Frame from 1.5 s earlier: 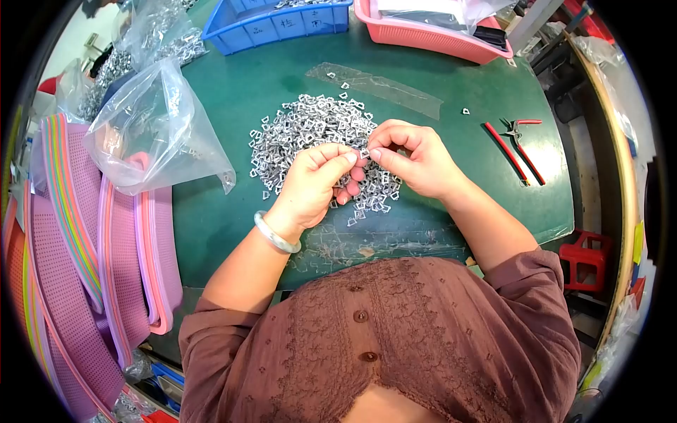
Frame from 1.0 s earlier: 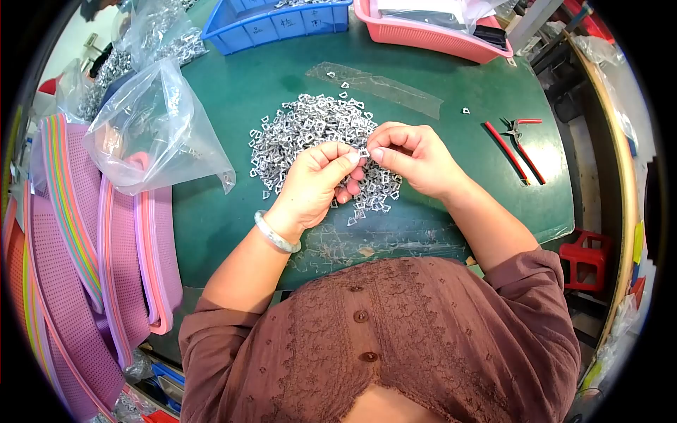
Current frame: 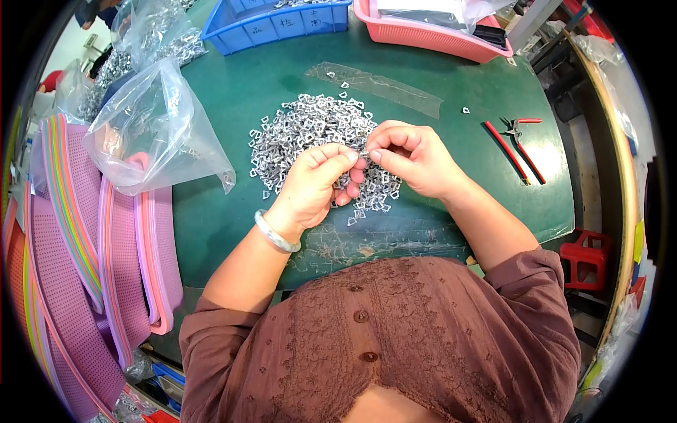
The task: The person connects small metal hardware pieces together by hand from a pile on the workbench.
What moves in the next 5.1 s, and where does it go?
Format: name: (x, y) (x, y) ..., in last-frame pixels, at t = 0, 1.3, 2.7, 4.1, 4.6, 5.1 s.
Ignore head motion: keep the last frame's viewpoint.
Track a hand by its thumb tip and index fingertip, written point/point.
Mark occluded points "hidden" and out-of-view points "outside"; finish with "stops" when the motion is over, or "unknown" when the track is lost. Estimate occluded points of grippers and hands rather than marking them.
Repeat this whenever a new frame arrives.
small silver metal buckle: (363, 154) (344, 153) hidden hidden hidden hidden
left hand: (353, 153)/(360, 162) (341, 151)/(345, 153) (174, 105)/(167, 95) (347, 150)/(351, 140) (355, 151)/(362, 158) (357, 149)/(363, 152)

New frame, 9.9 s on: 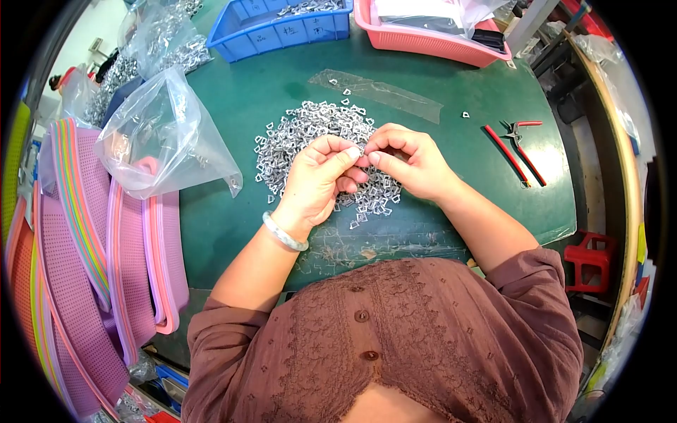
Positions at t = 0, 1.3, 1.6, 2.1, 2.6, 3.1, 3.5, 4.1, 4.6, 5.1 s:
left hand: (353, 148)/(357, 148) (356, 154)/(361, 151) (357, 154)/(362, 153) (360, 157)/(362, 155) (359, 157)/(359, 158) (362, 164)/(361, 162) (366, 166)/(364, 165) unknown

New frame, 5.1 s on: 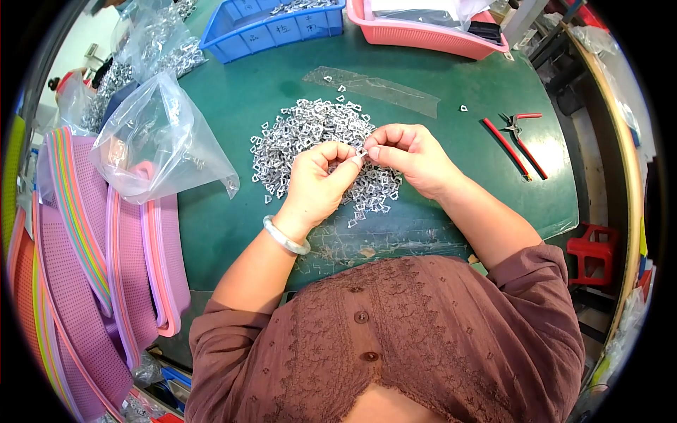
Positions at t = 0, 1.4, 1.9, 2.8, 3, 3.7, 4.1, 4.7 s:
small silver metal buckle: (362, 153) (359, 154) (344, 148) hidden hidden hidden hidden hidden
left hand: (359, 159)/(361, 160) (349, 149)/(356, 156) (335, 142)/(344, 144) (352, 150)/(356, 156) (354, 154)/(357, 160) (355, 154)/(361, 164) (354, 153)/(359, 160) (349, 151)/(361, 160)

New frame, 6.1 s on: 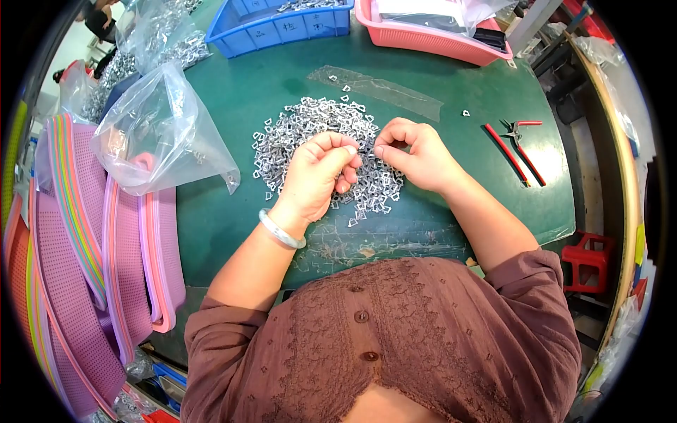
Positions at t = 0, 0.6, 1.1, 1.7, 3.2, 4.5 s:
small silver metal buckle: hidden hidden hidden hidden (369, 152) (348, 152)
left hand: (351, 148)/(356, 147) (358, 150)/(363, 153) (359, 151)/(363, 154) (355, 150)/(358, 150) (359, 152)/(366, 159) (342, 153)/(353, 146)

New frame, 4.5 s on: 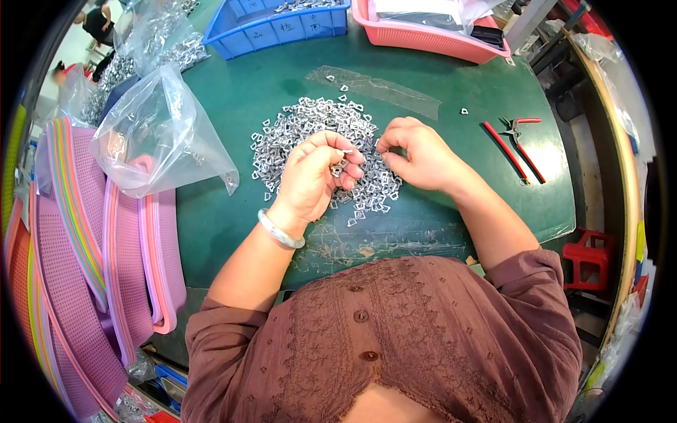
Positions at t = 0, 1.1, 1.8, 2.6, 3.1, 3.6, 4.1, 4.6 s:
left hand: (340, 152)/(350, 146) (357, 151)/(363, 154) (354, 150)/(363, 159) (353, 149)/(357, 154) (344, 146)/(351, 147) (343, 149)/(351, 148) (363, 159)/(366, 159) (362, 156)/(366, 158)
right hand: (390, 157)/(385, 151) (375, 151)/(370, 147) (374, 150)/(370, 152) (375, 153)/(372, 146) (384, 149)/(378, 143) (384, 157)/(380, 154) (376, 148)/(369, 150) (375, 148)/(369, 147)

